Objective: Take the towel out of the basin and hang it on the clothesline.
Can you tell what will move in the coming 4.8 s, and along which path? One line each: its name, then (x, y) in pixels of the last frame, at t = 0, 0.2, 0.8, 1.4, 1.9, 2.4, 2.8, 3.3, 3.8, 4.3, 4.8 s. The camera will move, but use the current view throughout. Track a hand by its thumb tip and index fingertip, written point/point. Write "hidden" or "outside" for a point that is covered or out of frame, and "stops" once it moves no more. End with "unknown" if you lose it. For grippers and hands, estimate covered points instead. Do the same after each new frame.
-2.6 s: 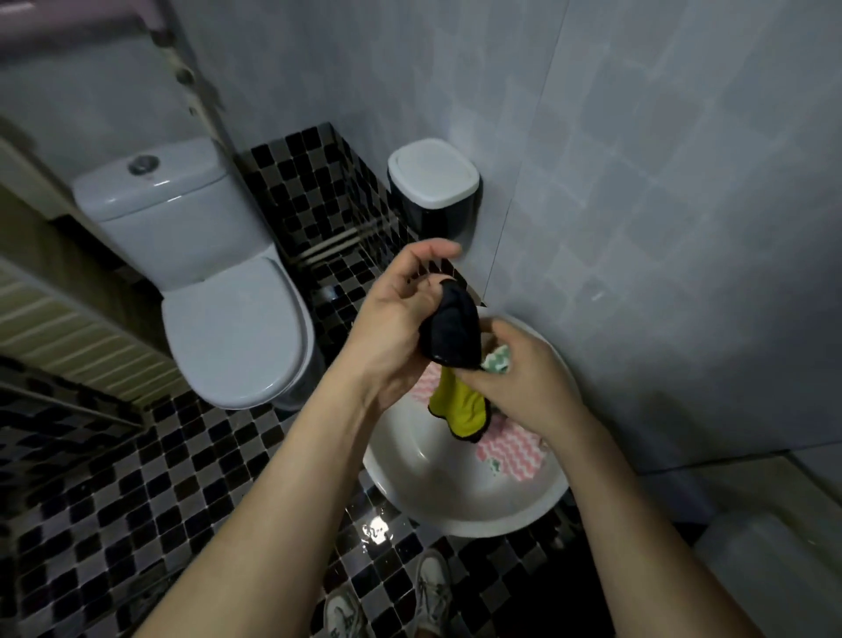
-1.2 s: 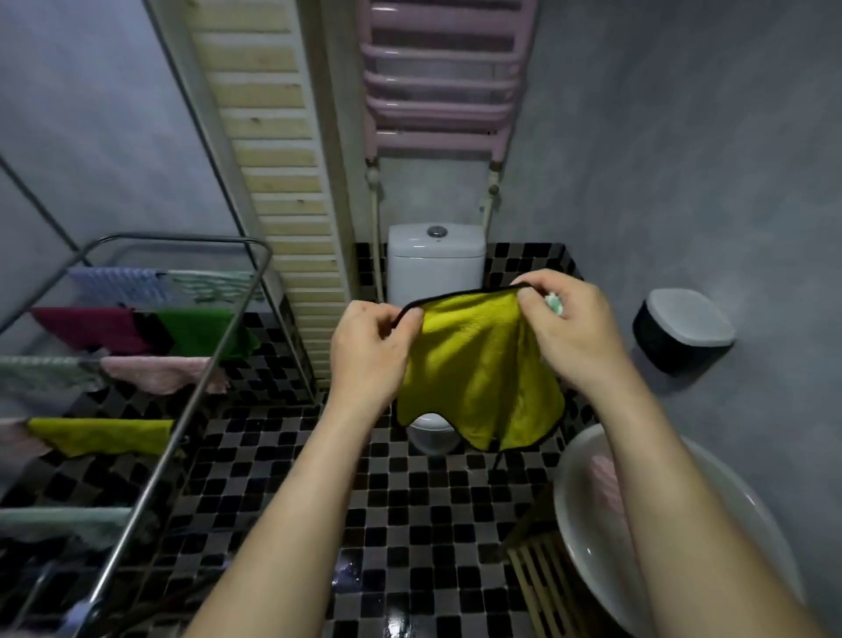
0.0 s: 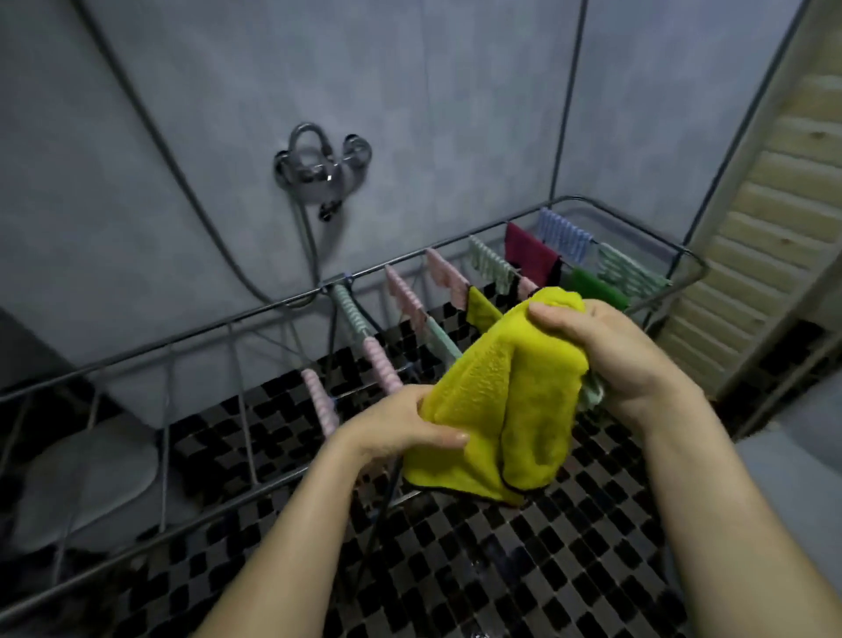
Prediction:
yellow towel with black trim: (507, 401) (420, 397) (230, 405) (263, 452) (251, 463) (253, 431) (273, 429) (265, 429) (266, 451) stops
green zigzag towel: (591, 392) (511, 375) (311, 381) (315, 418) (292, 450) (301, 422) (294, 422) (308, 418) (298, 427) (288, 436) (252, 361)
left hand: (473, 442)/(478, 412) (368, 387)/(382, 368) (111, 383)/(104, 358) (188, 398)/(198, 374) (207, 416)/(219, 379) (247, 422)/(242, 445) (239, 403)/(227, 422) (259, 482)/(237, 494) (234, 375)/(226, 398) (232, 371)/(224, 380) (227, 351)/(232, 351)
right hand: (517, 306)/(506, 325) (454, 304)/(439, 319) (241, 314)/(226, 314) (266, 365)/(286, 357) (243, 446)/(259, 438) (241, 473)/(253, 465) (224, 476)/(244, 480) (230, 439)/(248, 440) (237, 436)/(245, 435) (225, 429)/(244, 424) (245, 337)/(235, 322)

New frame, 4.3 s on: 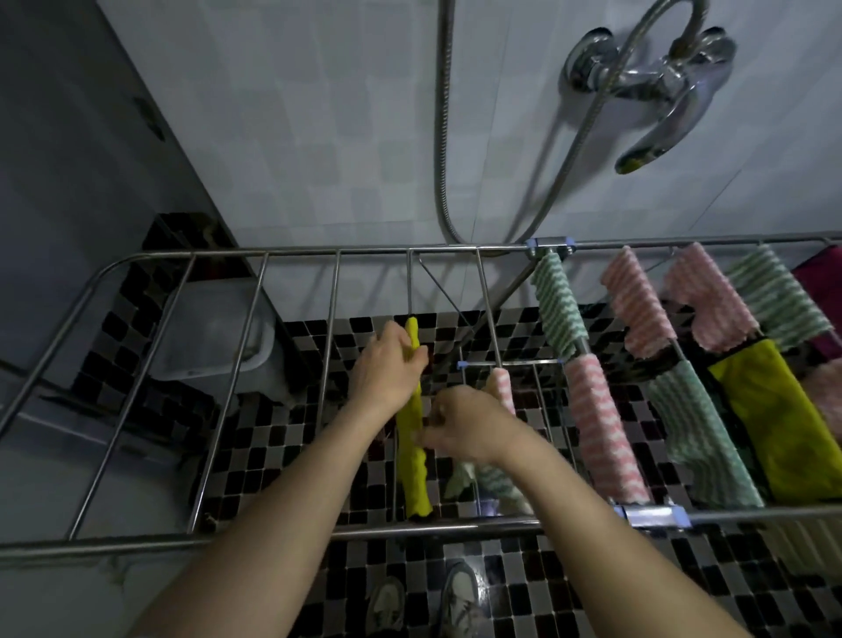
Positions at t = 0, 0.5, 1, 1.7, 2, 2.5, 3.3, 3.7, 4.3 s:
green zigzag towel: (489, 484) (496, 382) (532, 331) (521, 329) (512, 308) (497, 295) (499, 297) (487, 300) (487, 279)
left hand: (424, 342)/(410, 348) (461, 348)/(472, 356) (466, 272)/(476, 277) (522, 289)/(520, 298) (469, 275)/(490, 261) (467, 303)/(462, 255) (469, 295)/(469, 245) (458, 301)/(446, 248) (502, 307)/(491, 273)
right hand: (412, 434)/(431, 433) (497, 345)/(488, 313) (548, 324)/(548, 318) (534, 270)/(526, 269) (559, 317)/(561, 313) (532, 268)/(534, 267) (539, 253)/(533, 265) (518, 271)/(523, 273) (493, 283)/(487, 291)

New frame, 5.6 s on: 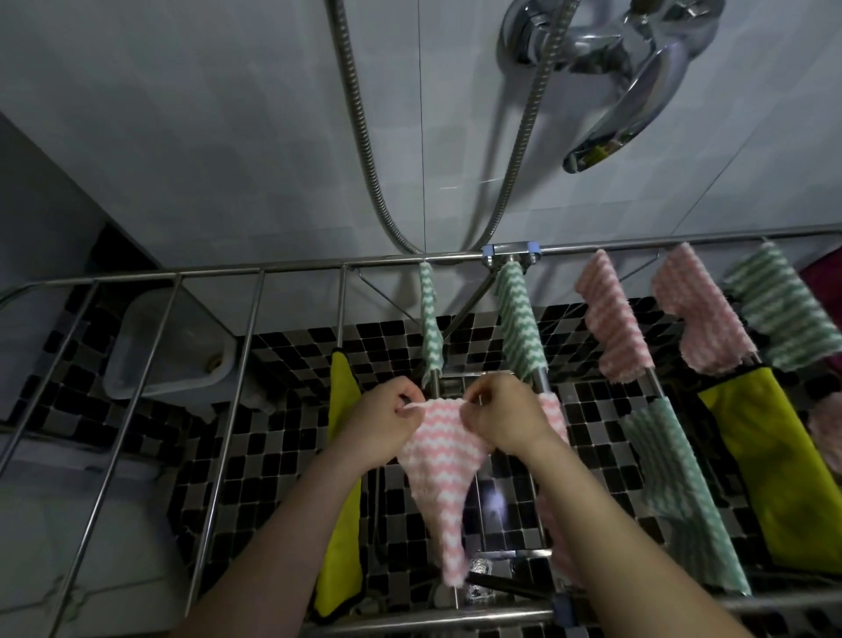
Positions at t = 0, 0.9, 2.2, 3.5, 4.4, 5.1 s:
pink zigzag towel: (445, 471) (446, 459) (437, 558) stops
left hand: (423, 407)/(426, 406) (454, 462)/(442, 398) outside outside unknown
right hand: (463, 405)/(463, 402) (446, 490)/(455, 491) unknown

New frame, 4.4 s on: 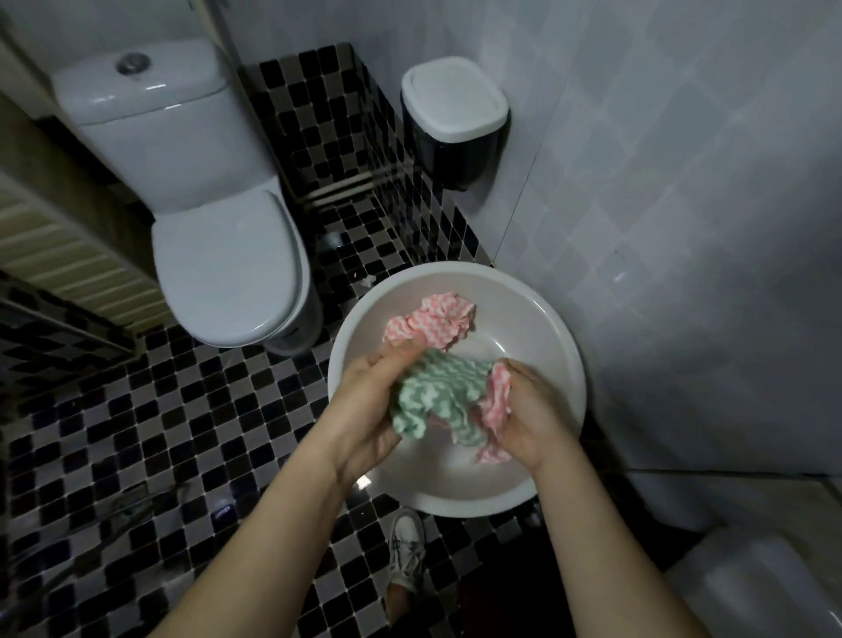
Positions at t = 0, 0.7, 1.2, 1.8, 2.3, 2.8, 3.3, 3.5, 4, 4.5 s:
green zigzag towel: (441, 392) outside hidden hidden hidden hidden hidden hidden hidden outside
pink zigzag towel: (496, 410) (116, 576) hidden hidden hidden hidden hidden hidden hidden hidden
left hand: (434, 353)/(447, 364) (55, 411)/(133, 478) outside unknown
right hand: (493, 364)/(475, 368) (98, 514)/(109, 450) unknown

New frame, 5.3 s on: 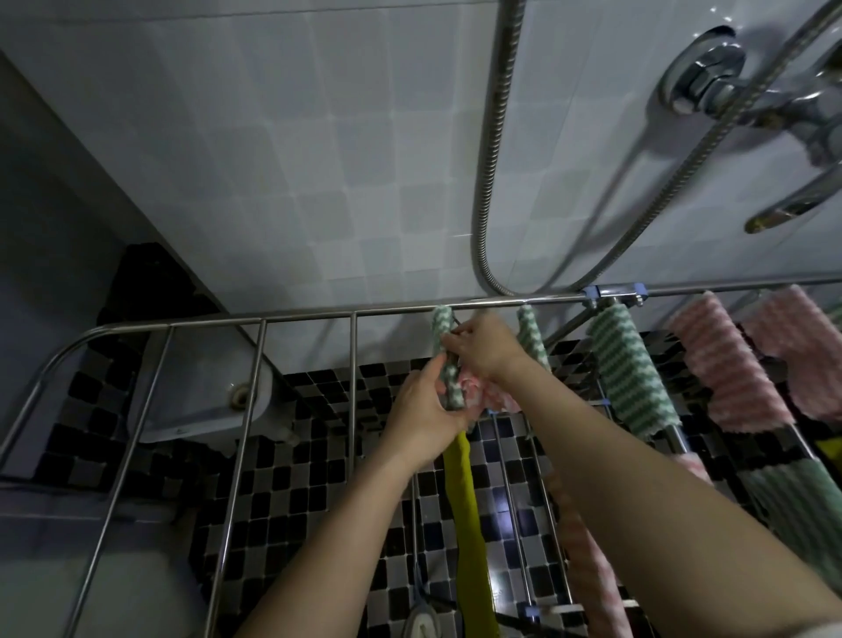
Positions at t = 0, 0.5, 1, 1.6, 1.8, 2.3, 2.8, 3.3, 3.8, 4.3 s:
pink zigzag towel: (484, 393) (517, 386) (472, 437) (437, 457) (440, 479) (359, 505) (375, 539) (410, 622) (354, 624) (368, 574)
left hand: (489, 399)/(459, 346) (514, 395)/(513, 386) (421, 393)/(449, 394) (314, 518)/(319, 467) (340, 538)/(336, 523) (108, 532)/(225, 530) (277, 629)/(282, 557) outside/(401, 636) outside (297, 543)/(293, 523)
right hand: (445, 337)/(453, 355) (516, 326)/(511, 340) (514, 514)/(466, 402) (485, 511)/(448, 456) (476, 490)/(445, 486) (443, 505)/(437, 557) (400, 570)/(361, 545) outside outside (409, 551)/(404, 535)

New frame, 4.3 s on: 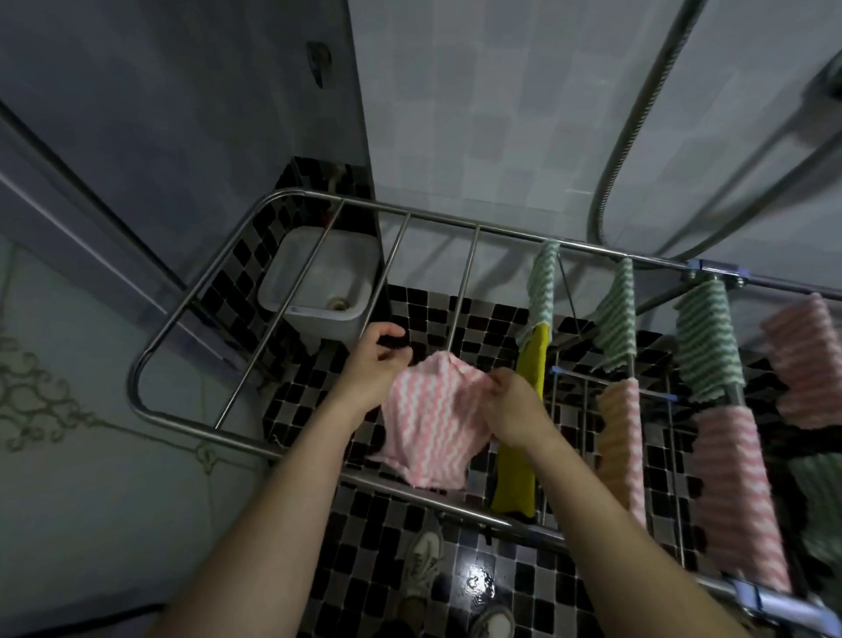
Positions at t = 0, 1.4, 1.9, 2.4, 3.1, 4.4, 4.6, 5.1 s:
pink zigzag towel: (434, 418) (433, 430) (438, 416) (437, 385) (437, 385) hidden hidden hidden
left hand: (410, 351)/(410, 337) (435, 487)/(437, 381) (440, 452)/(446, 418) (432, 446)/(430, 378) outside outside outside outside
right hand: (483, 389)/(479, 383) (439, 362)/(436, 361) (438, 368)/(439, 368) (487, 441)/(485, 417) outside outside outside unknown

